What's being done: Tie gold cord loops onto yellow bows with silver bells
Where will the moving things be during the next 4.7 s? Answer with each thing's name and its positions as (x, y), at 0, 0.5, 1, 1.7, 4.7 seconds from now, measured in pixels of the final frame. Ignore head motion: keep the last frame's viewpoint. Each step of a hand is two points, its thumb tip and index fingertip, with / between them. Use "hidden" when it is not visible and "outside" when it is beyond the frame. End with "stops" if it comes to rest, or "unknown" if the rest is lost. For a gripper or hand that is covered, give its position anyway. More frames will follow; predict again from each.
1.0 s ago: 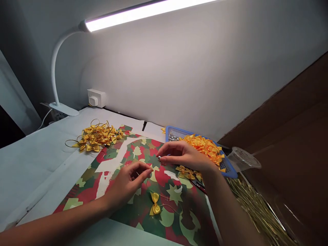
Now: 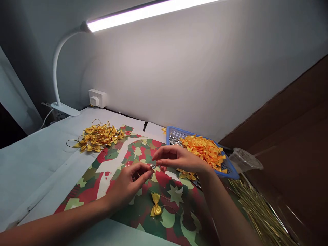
yellow ribbon bow: (156, 204) (156, 204) (159, 206) (176, 190) (154, 169)
small silver bell: (153, 166) (153, 173) (150, 197) (174, 189) (156, 174)
long gold thread with needle: (169, 206) (165, 203) (171, 161) (235, 144) (240, 167)
left hand: (153, 172)/(153, 176) (153, 171)/(153, 177) (154, 172)/(152, 175) (159, 210)/(163, 190) (156, 170)/(150, 172)
right hand: (156, 165)/(154, 163) (153, 170)/(154, 168) (183, 145)/(187, 148) (304, 105)/(293, 119) (286, 118)/(283, 130)

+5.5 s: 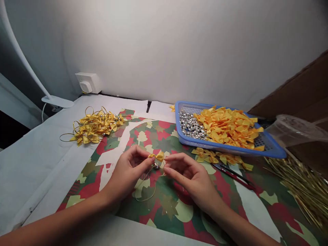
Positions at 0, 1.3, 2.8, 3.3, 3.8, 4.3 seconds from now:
yellow ribbon bow: (157, 157) (162, 160) (164, 165) (159, 158) (162, 163) (162, 167)
left hand: (158, 158)/(148, 161) (160, 160)/(151, 162) (155, 167)/(153, 175) (154, 160)/(147, 165) (154, 164)/(148, 170) (157, 168)/(149, 174)
right hand: (164, 168)/(165, 162) (166, 166)/(166, 173) (166, 166)/(166, 173) (163, 170)/(161, 172) (163, 168)/(167, 175) (168, 165)/(169, 166)

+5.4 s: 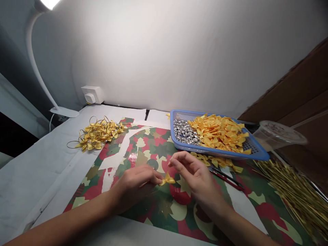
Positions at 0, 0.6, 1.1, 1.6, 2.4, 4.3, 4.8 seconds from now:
yellow ribbon bow: (167, 180) (167, 182) (170, 186) (170, 190) (171, 195) (160, 189) (150, 159)
small silver bell: hidden (165, 187) (167, 190) (169, 195) (169, 200) hidden hidden
long gold thread with needle: (169, 171) (216, 149) (233, 149) (234, 151) hidden hidden (179, 218)
left hand: (158, 179)/(157, 189) (157, 178)/(164, 183) (161, 184)/(159, 192) (160, 188)/(162, 194) (161, 191)/(168, 196) (159, 181)/(161, 187) (148, 157)/(152, 157)
right hand: (170, 159)/(171, 165) (268, 107)/(275, 112) (305, 101)/(325, 103) (301, 99)/(323, 105) unknown

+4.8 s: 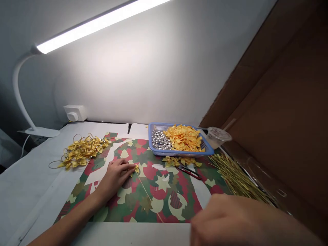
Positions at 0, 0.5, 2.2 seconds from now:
long gold thread with needle: (151, 200) (155, 219) (153, 229)
left hand: (134, 167)/(137, 168) (133, 171)/(138, 171) (71, 214)/(79, 199)
right hand: outside (176, 207)/(174, 213) (252, 190)/(249, 197)

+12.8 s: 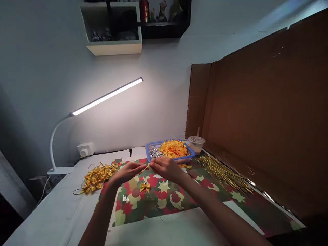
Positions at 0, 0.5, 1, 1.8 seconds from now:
short gold cord: (148, 165) (149, 170) (154, 169) (155, 171)
left hand: (149, 168)/(145, 176) (145, 177)/(144, 181) (149, 169)/(150, 172) (156, 174)/(154, 175)
right hand: (150, 166)/(151, 170) (156, 166)/(155, 164) (158, 163)/(157, 165) (155, 168)/(155, 170)

